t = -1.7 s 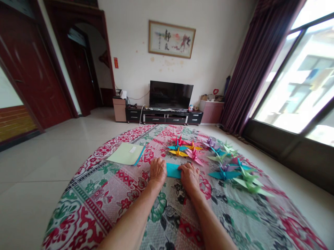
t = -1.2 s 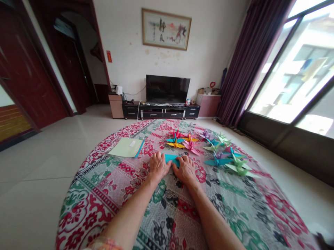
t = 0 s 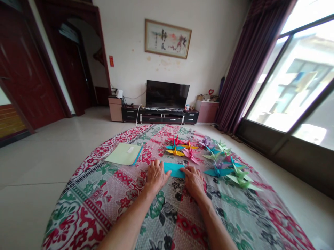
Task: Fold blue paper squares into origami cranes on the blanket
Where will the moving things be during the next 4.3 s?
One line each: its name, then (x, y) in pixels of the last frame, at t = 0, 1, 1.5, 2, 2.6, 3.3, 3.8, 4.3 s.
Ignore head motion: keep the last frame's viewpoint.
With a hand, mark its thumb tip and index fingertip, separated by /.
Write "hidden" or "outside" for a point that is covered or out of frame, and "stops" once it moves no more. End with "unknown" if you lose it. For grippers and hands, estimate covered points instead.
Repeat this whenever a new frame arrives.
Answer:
blue origami paper sheet: (174, 170) (173, 169) (172, 169) (170, 169) (170, 168) (171, 169) (172, 165) (171, 162)
left hand: (170, 171)/(163, 164) (173, 172)/(163, 165) (166, 174)/(163, 164) (157, 173)/(160, 164) (155, 165)/(157, 167) (158, 163)/(160, 162) (158, 159)/(161, 159) (155, 161)/(158, 155)
right hand: (185, 174)/(180, 170) (177, 173)/(181, 169) (177, 173)/(181, 169) (177, 173)/(181, 169) (178, 172)/(186, 165) (179, 172)/(184, 164) (180, 171)/(186, 163) (178, 172)/(181, 162)

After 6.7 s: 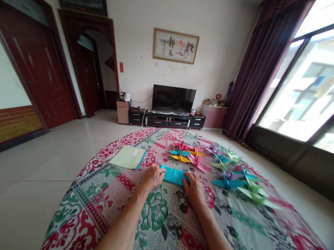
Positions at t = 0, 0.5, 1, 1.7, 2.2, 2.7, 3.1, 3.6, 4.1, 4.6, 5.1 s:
left hand: (163, 172)/(166, 172) (162, 171)/(165, 172) (161, 172)/(165, 171) (161, 172)/(164, 171) (162, 172)/(163, 171) (162, 172)/(163, 171) (162, 171)/(163, 171) (164, 171)/(165, 176) (169, 177)/(166, 175) (171, 180)/(166, 172) (171, 181)/(166, 172)
right hand: (185, 178)/(184, 174) (185, 178)/(184, 173) (185, 177)/(184, 173) (184, 177)/(183, 172) (184, 177)/(184, 173) (184, 177)/(184, 173) (184, 177)/(185, 174) (183, 176)/(181, 176) (178, 179)/(182, 176) (181, 181)/(182, 176) (190, 184)/(181, 177)

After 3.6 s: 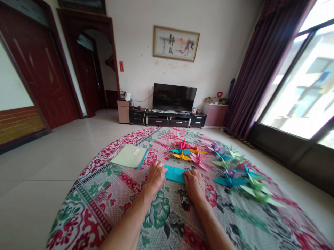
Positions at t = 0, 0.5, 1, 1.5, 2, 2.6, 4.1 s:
blue origami paper sheet: (175, 174) (175, 174) (176, 174) (176, 174) (175, 174) (173, 174) (179, 168)
left hand: (166, 170)/(167, 174) (171, 176)/(167, 174) (173, 179)/(167, 171) (173, 179)/(168, 171) (174, 179)/(168, 170) (157, 174)/(165, 168) (163, 165)/(165, 161)
right hand: (185, 174)/(183, 175) (180, 178)/(183, 174) (182, 180)/(183, 175) (192, 183)/(183, 175) (180, 179)/(184, 175) (180, 179)/(184, 175) (191, 172)/(191, 171)

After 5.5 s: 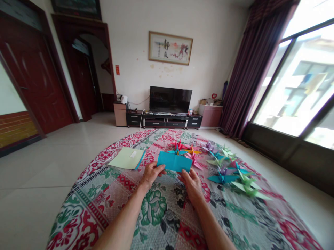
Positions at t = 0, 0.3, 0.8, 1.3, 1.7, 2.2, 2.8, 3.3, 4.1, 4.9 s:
blue origami paper sheet: (174, 162) (174, 163) (175, 165) (174, 167) (174, 167) (174, 167) (176, 165) (175, 167) stops
left hand: (165, 165)/(164, 166) (165, 165)/(165, 167) (165, 165)/(165, 167) (166, 166)/(165, 169) (166, 171)/(167, 169) (163, 173)/(167, 168) (162, 167)/(163, 165) (161, 170)/(164, 173) (162, 173)/(166, 175) (166, 173)/(167, 173)
right hand: (183, 171)/(183, 167) (185, 170)/(184, 166) (184, 171)/(182, 168) (183, 171)/(180, 169) (185, 171)/(183, 170) (185, 172)/(182, 170) (184, 174)/(184, 172) (184, 175)/(184, 175) (182, 176)/(180, 174) (181, 174)/(180, 175)

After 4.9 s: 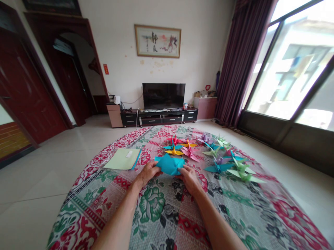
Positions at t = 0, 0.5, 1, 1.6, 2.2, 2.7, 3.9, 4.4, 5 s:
blue origami paper sheet: (170, 165) (171, 163) (175, 161) stops
left hand: (162, 169)/(164, 169) (161, 166)/(162, 161) (165, 166)/(167, 158) (167, 166)/(167, 159) (169, 167)/(168, 159) (167, 167)/(169, 161) (167, 166)/(168, 161) (167, 166)/(171, 161) (168, 165)/(170, 165)

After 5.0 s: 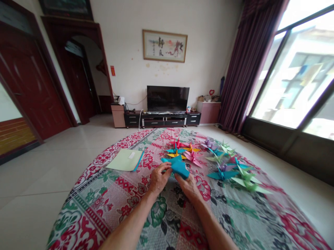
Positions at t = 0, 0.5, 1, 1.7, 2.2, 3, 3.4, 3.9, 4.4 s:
blue origami paper sheet: (178, 166) (177, 165) (175, 162) (174, 164) (173, 166) (172, 170) (171, 169) (173, 166) (176, 166)
left hand: (171, 169)/(173, 169) (169, 170)/(170, 168) (169, 169)/(169, 168) (170, 171)/(171, 169) (169, 175)/(173, 171) (167, 176)/(171, 176) (166, 176)/(170, 176) (169, 174)/(172, 173) (173, 175)/(177, 172)
right hand: (176, 174)/(175, 175) (179, 171)/(184, 158) (179, 169)/(179, 165) (177, 171)/(176, 167) (177, 174)/(175, 169) (177, 182)/(172, 173) (176, 180)/(174, 176) (176, 175)/(175, 171) (177, 173)/(176, 172)

